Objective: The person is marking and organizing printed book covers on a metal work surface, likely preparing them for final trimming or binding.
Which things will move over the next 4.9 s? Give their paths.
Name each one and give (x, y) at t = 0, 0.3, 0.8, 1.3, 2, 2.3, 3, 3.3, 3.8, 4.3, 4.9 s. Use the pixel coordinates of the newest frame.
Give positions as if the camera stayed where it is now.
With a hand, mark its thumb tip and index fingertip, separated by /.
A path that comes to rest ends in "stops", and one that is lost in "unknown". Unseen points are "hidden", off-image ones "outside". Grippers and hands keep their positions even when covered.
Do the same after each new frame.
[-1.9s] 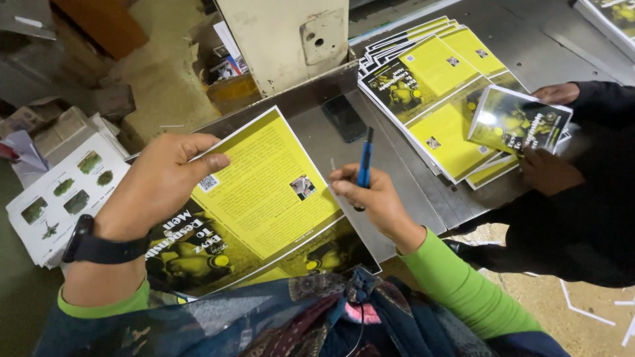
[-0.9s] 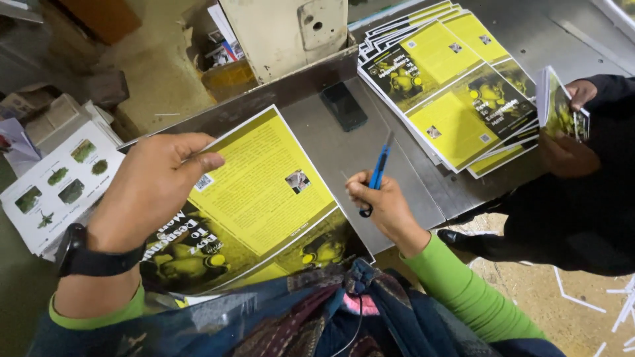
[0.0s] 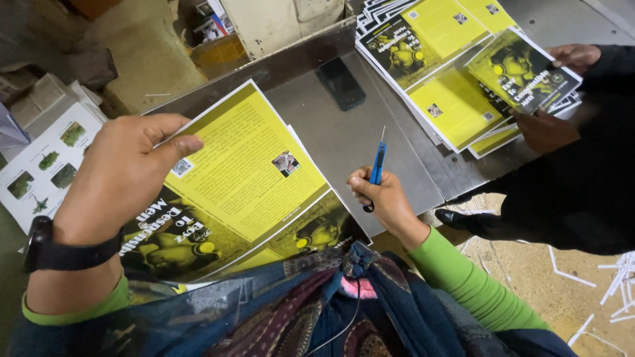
yellow and black book cover sheet with white back: (233, 213) (238, 215) (232, 211) (241, 211) (173, 162) (200, 98) (293, 175) (299, 179) (295, 181) (288, 186) (283, 182)
blue utility knife: (377, 169) (365, 174) (383, 180) (369, 177) (415, 194) (443, 215) (470, 218) (467, 228) (406, 181) (335, 126) (332, 135)
left hand: (199, 139)/(197, 143) (205, 140)/(192, 152) (191, 137)/(158, 158) (206, 137)/(169, 156) (138, 122)/(134, 104) (174, 168)/(186, 143) (335, 252)/(336, 227) (339, 242)/(350, 228) (322, 176)/(317, 144) (308, 155)/(315, 122) (303, 157)/(313, 123)
right hand: (352, 180)/(354, 184) (340, 194)/(342, 196) (362, 191)/(363, 195) (345, 196)/(347, 198) (402, 209)/(396, 195) (462, 218)/(439, 208) (465, 244)/(472, 209) (468, 241)/(463, 237) (409, 192)/(408, 183) (336, 137)/(335, 124) (335, 145)/(330, 132)

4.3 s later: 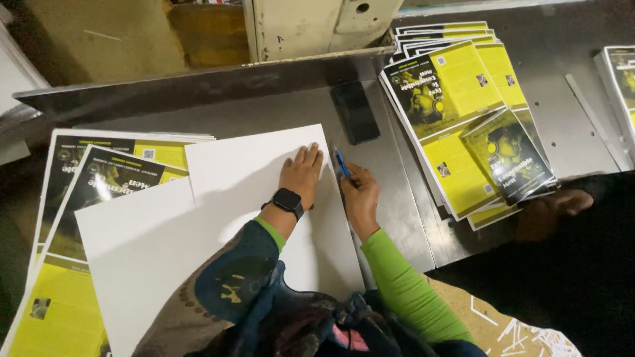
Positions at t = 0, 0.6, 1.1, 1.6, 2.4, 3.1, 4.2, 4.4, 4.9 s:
yellow and black book cover sheet with white back: (273, 223) (268, 218) (272, 218) (269, 217) (265, 219) (267, 222) (272, 232) (274, 229) (266, 256)
blue utility knife: (343, 167) (341, 179) (340, 185) (346, 202) (359, 239) (343, 161) (463, 311) (457, 303) (461, 298)
left hand: (304, 190)/(321, 154) (298, 193)/(318, 156) (303, 190)/(320, 156) (304, 186)/(319, 155) (301, 187)/(319, 155) (307, 210)/(306, 171) (318, 299)/(333, 282) (313, 310)/(322, 290) outside
right hand: (342, 179)/(344, 164) (342, 191)/(339, 175) (343, 199)/(340, 185) (350, 216)/(345, 202) (365, 254)/(359, 240) (345, 174)/(341, 153) (462, 327)/(453, 313) (457, 322)/(458, 301) (451, 298)/(450, 283)

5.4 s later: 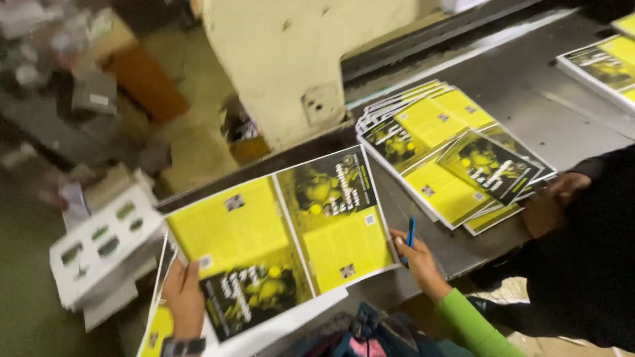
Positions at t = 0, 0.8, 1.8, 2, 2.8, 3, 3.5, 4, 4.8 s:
yellow and black book cover sheet with white back: (283, 238) (345, 225) (335, 230) stops
blue utility knife: (411, 238) (451, 243) (392, 254) (357, 262) (335, 253) (337, 254) (410, 223) (426, 225) (416, 232)
left hand: (196, 263)/(197, 264) (271, 273)/(269, 261) (273, 282)/(270, 268) (274, 279)/(270, 268) (278, 285)/(272, 272) (278, 282)/(272, 272) (278, 286)/(271, 272) (283, 291)/(271, 271) (281, 293)/(269, 271)
right hand: (396, 240)/(390, 233) (429, 250)/(434, 245) (391, 265)/(388, 253) (367, 277)/(362, 264) (347, 274)/(336, 261) (351, 276)/(340, 262) (415, 239)/(414, 219) (423, 233)/(432, 213) (422, 246)/(419, 228)

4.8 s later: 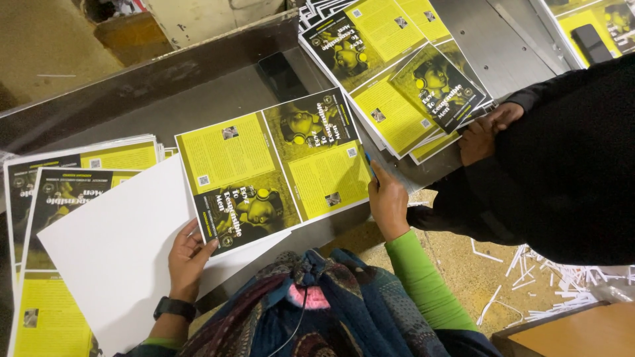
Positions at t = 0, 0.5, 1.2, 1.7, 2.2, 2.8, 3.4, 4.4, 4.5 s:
blue utility knife: (371, 167) (371, 168) (318, 195) (302, 198) (300, 198) stops
left hand: (217, 244)/(198, 218) (220, 243)/(198, 218) (212, 238)/(199, 219) (212, 238)/(200, 220) (197, 235)/(198, 219) stops
right hand: (376, 182)/(375, 162) (375, 184)/(373, 165) (330, 219)/(323, 202) (317, 222)/(306, 203) (316, 223)/(303, 202) stops

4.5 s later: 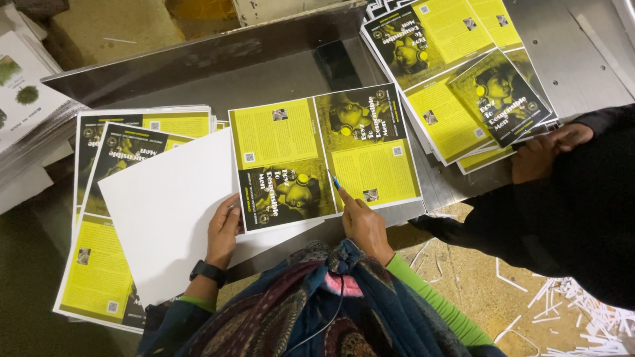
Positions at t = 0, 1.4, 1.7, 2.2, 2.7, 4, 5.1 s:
blue utility knife: (337, 184) (336, 183) (337, 183) (336, 181) (346, 179) (408, 224) (399, 226)
right hand: (348, 211)/(340, 190) (349, 210)/(340, 189) (348, 210)/(341, 187) (346, 209)/(339, 187) (355, 207)/(351, 184) (421, 247)/(413, 231) (412, 247)/(409, 229)

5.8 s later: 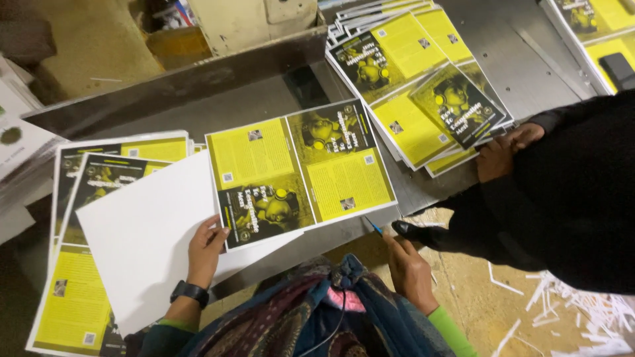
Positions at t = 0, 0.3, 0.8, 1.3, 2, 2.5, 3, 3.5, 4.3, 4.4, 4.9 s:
yellow and black book cover sheet with white back: (301, 170) (301, 168) (306, 172) (281, 159) (287, 175) (280, 177) (273, 183) (229, 149) (292, 193) (290, 196) (283, 206)
blue utility knife: (378, 230) (379, 230) (414, 231) (423, 222) (416, 219) (344, 96) (389, 106) (425, 151) (452, 244) (451, 227) (333, 162)
left hand: (226, 229)/(220, 217) (214, 233)/(212, 208) (228, 228)/(240, 229) (127, 94)/(103, 110) (200, 135)/(194, 135) (184, 134)/(176, 133) (166, 148)/(158, 148) (124, 130)/(111, 136) (227, 262)/(239, 268) (222, 268)/(229, 272) (206, 272)/(212, 283)
right hand: (392, 251)/(385, 232) (392, 249)/(384, 236) (411, 240)/(414, 230) (422, 238)/(424, 231) (415, 232)/(416, 228) (353, 108)/(349, 99) (358, 123)/(377, 113) (405, 163)/(405, 159) (434, 255)/(446, 237) (445, 237)/(448, 229) (342, 171)/(333, 157)

